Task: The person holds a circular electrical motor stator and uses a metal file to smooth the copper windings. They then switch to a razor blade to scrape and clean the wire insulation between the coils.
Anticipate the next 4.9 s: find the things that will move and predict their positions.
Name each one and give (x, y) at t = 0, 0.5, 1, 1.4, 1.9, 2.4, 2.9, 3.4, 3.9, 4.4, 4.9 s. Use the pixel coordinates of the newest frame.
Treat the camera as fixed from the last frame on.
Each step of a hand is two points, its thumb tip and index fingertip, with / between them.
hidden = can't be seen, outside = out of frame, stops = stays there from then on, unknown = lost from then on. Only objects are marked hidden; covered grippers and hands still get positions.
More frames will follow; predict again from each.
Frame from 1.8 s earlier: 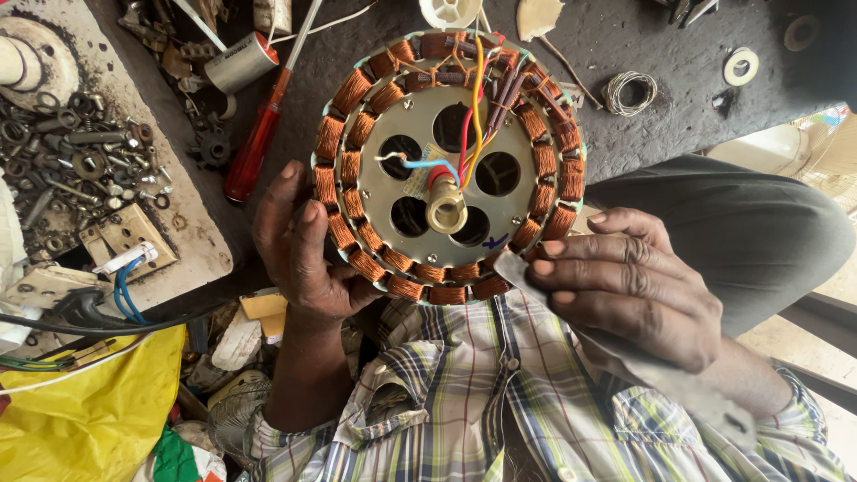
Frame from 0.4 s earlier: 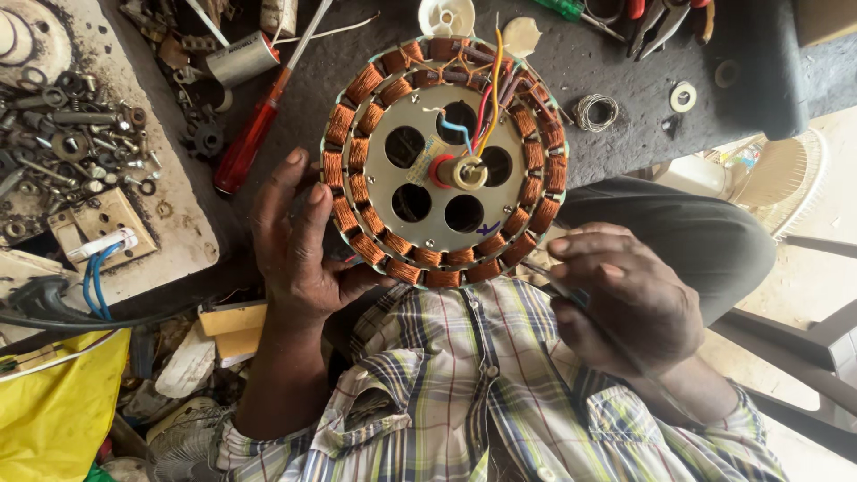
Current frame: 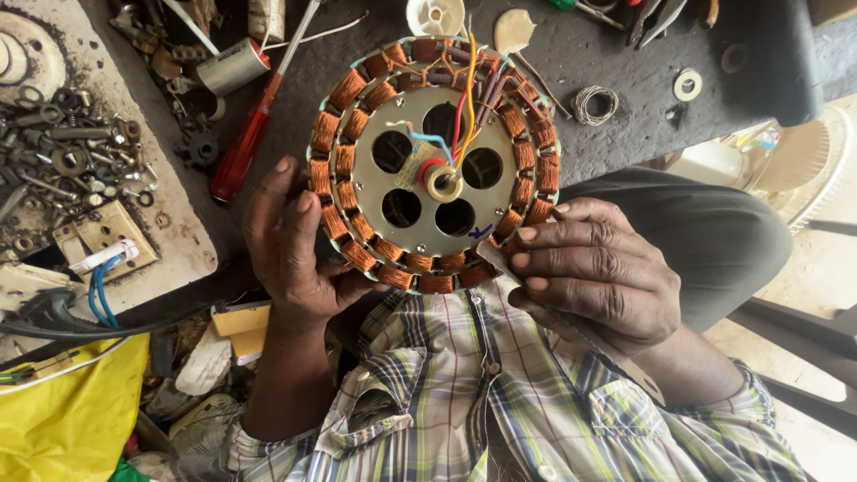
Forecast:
flat metal hacksaw blade (file): (576, 328) (577, 319) (577, 316) (583, 314) (589, 315) (744, 323) (693, 289) (703, 285) (695, 274) (661, 290) (653, 294)
left hand: (385, 280)/(305, 192) (390, 276)/(308, 188) (390, 275)/(306, 186) (390, 275)/(308, 187) (393, 273)/(309, 185) (388, 276)/(309, 190) (392, 265)/(300, 187) (398, 264)/(303, 187) (408, 264)/(310, 189) stops
right hand: (516, 303)/(536, 285) (524, 302)/(533, 285) (527, 295)/(531, 280) (533, 302)/(537, 283) (542, 304)/(543, 283) (696, 283)/(693, 259) (641, 277)/(663, 255) (664, 274)/(662, 252) (672, 273)/(663, 237) (605, 288)/(623, 253) (602, 292)/(613, 257)

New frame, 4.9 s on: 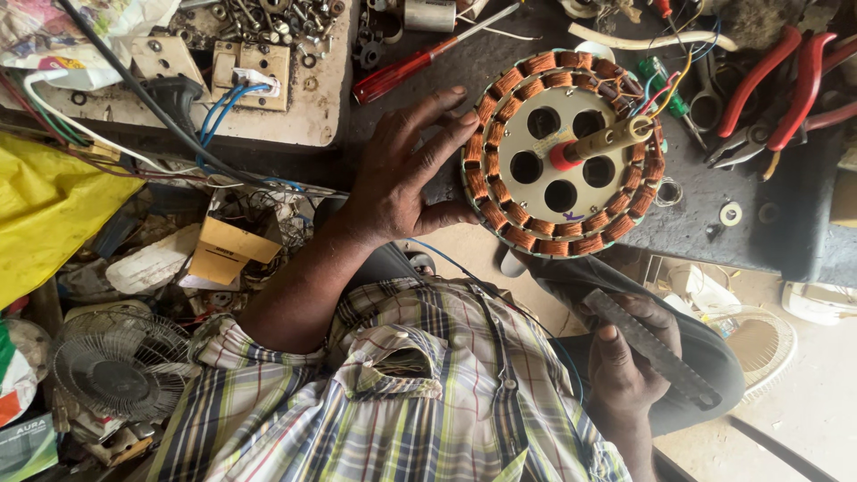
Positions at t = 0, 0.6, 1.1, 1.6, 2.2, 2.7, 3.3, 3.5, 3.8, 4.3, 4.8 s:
motor stator with copper windings: (562, 154) (571, 150) (544, 163) (513, 184) (522, 183) (514, 182) (489, 180) (497, 177) (501, 177) stops
flat metal hacksaw blade (file): (653, 349) (637, 325) (657, 332) (671, 337) (672, 335) (658, 338) (652, 339) (654, 338) (653, 336) (649, 337) (660, 334)
left hand: (481, 224)/(466, 117) (486, 217)/(478, 99) (473, 208)/(459, 94) (472, 205)/(441, 114) (478, 204)/(449, 115) (460, 196)/(431, 114) (436, 205)/(403, 114) (444, 212)/(413, 112) (444, 224)/(417, 111) (450, 222)/(423, 112) (452, 219)/(426, 112)
right hand: (611, 331)/(631, 308) (618, 311)/(637, 301) (602, 296)/(612, 276) (622, 309)/(618, 277) (615, 300)/(615, 271) (604, 295)/(612, 277) (610, 295)/(610, 269) (607, 293)/(613, 268) (609, 296)/(610, 272) (604, 295)/(605, 268) (609, 297)/(617, 267)

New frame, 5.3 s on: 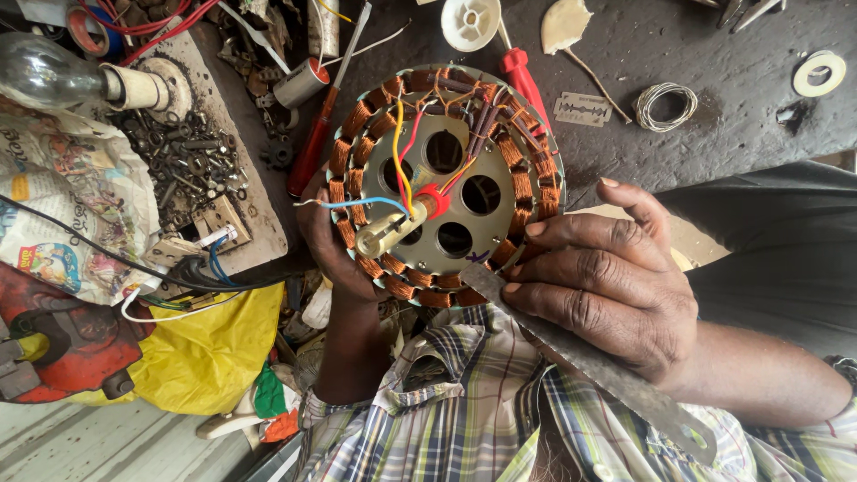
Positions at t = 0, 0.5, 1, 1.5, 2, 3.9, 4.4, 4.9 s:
motor stator with copper windings: (445, 186) (445, 184) (448, 185) (448, 185) (452, 185) (412, 254) (443, 200) (430, 171)
flat metal hacksaw blade (file): (589, 361) (622, 358) (619, 361) (629, 361) (630, 366) hidden hidden hidden
small orange-handled screwdriver: hidden hidden hidden hidden hidden outside outside (528, 10)
left hand: (405, 260)/(319, 195) (402, 266)/(317, 194) (405, 268)/(315, 194) (404, 262)/(317, 193) (404, 259)/(321, 193) (305, 238)/(300, 210) (347, 248)/(311, 191) (390, 284)/(298, 187)
right hand: (520, 323)/(510, 291) (536, 328)/(529, 291) (529, 322)/(519, 292) (531, 323)/(525, 293) (539, 320)/(528, 290) unknown

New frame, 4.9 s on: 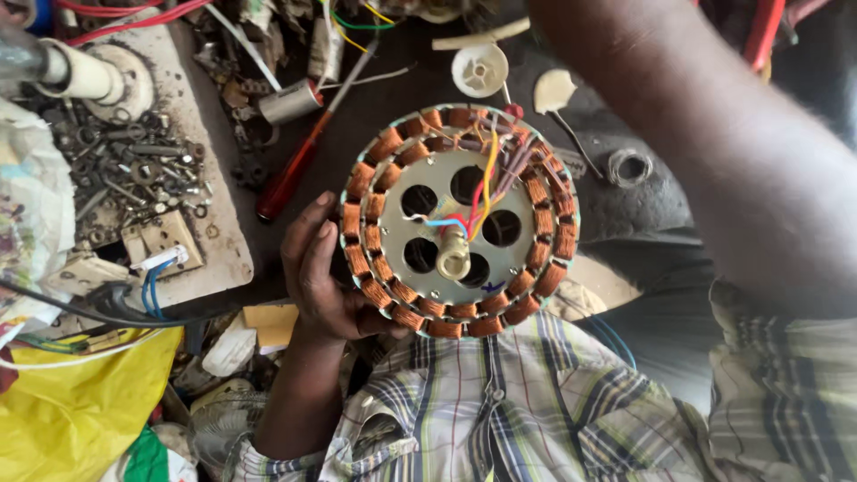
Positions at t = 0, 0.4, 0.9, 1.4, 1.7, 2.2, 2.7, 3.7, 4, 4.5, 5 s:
motor stator with copper windings: (459, 221) (460, 223) (446, 230) (458, 230) (468, 236) (469, 237) (471, 235) (468, 232) (469, 234) (469, 235) (462, 237)
small orange-handled screwdriver: (564, 96) (573, 213) (585, 356) (576, 343) (571, 346) (564, 346) (563, 345) (559, 343) (560, 344) (567, 348) (671, 285)
left hand: (406, 330)/(324, 224) (404, 331)/(321, 223) (395, 329)/(312, 221) (401, 398)/(334, 319) (474, 348)/(478, 293) (461, 339)/(475, 284) (455, 339)/(466, 266) (446, 333)/(462, 264) (444, 334)/(460, 269) (446, 331)/(455, 274) (447, 333)/(450, 279)

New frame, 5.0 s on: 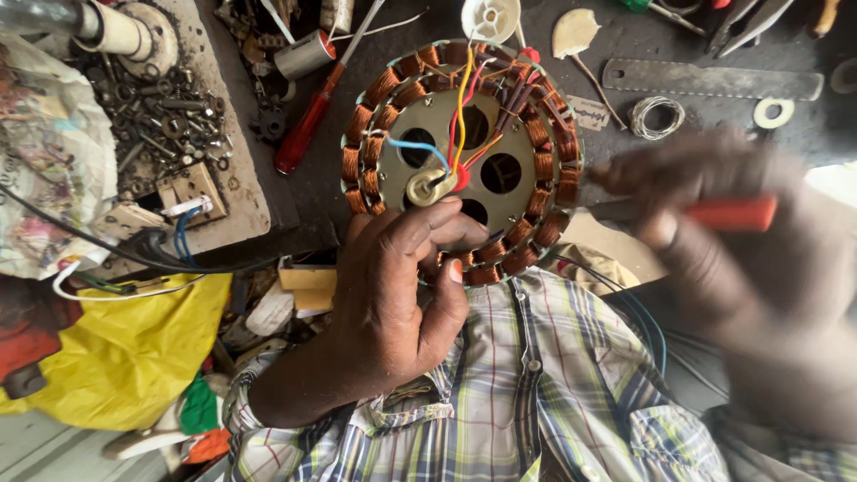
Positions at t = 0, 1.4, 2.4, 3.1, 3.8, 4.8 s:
motor stator with copper windings: (461, 163) (477, 157) (480, 156) stops
small orange-handled screwdriver: (686, 214) (551, 172) (556, 169) (562, 173) (563, 290) (560, 273)
left hand: (449, 264)/(445, 200) (464, 257)/(457, 213) (469, 256)/(461, 212) (469, 257)/(463, 213) (470, 254)/(472, 210) (470, 259)/(473, 201)
right hand: (632, 227)/(658, 201) (544, 192)/(537, 122) (552, 191)/(540, 124) (557, 192)/(543, 125) (571, 315)/(584, 319) (577, 284)/(590, 300)

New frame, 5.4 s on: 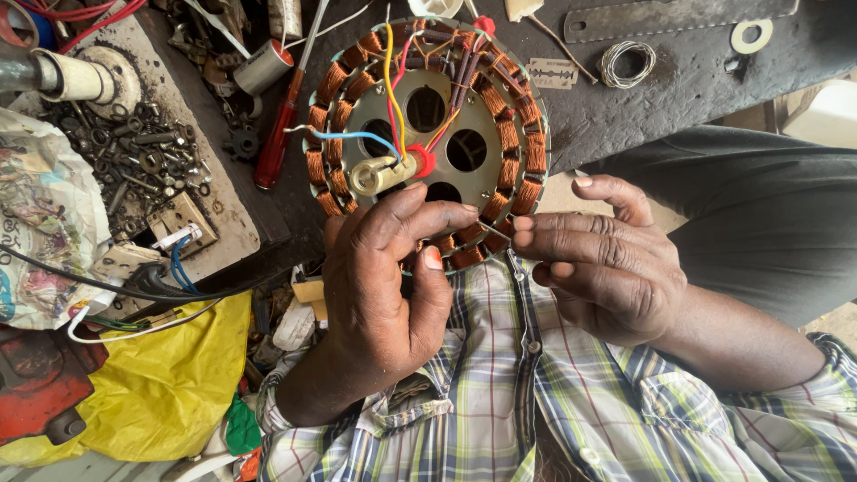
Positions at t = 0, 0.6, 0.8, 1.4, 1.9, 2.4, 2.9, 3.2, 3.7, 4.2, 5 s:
motor stator with copper windings: (426, 145) (428, 143) (424, 140) (431, 149) (412, 155) (422, 149) (421, 144) stops
small orange-handled screwdriver: (530, 250) (509, 244) (666, 249) hidden hidden hidden hidden hidden hidden hidden hidden
double-edged razor blade: (553, 72) (553, 72) (553, 72) hidden hidden (499, 279) (490, 250) (489, 245) (486, 242) stops
left hand: (433, 248)/(412, 188) (435, 250)/(418, 186) (431, 247)/(412, 184) (429, 245)/(425, 181) (416, 253)/(401, 193) (422, 248)/(406, 187) (425, 247)/(405, 185) stops
right hand: (552, 262)/(561, 272) (535, 278)/(550, 288) (611, 232)/(620, 202) (558, 82)/(536, 47) (598, 87)/(605, 69) (524, 287)/(533, 286) (510, 267)/(514, 259) (511, 265)/(510, 256) (514, 262)/(508, 249) (512, 264)/(504, 250) (513, 256)/(503, 244)

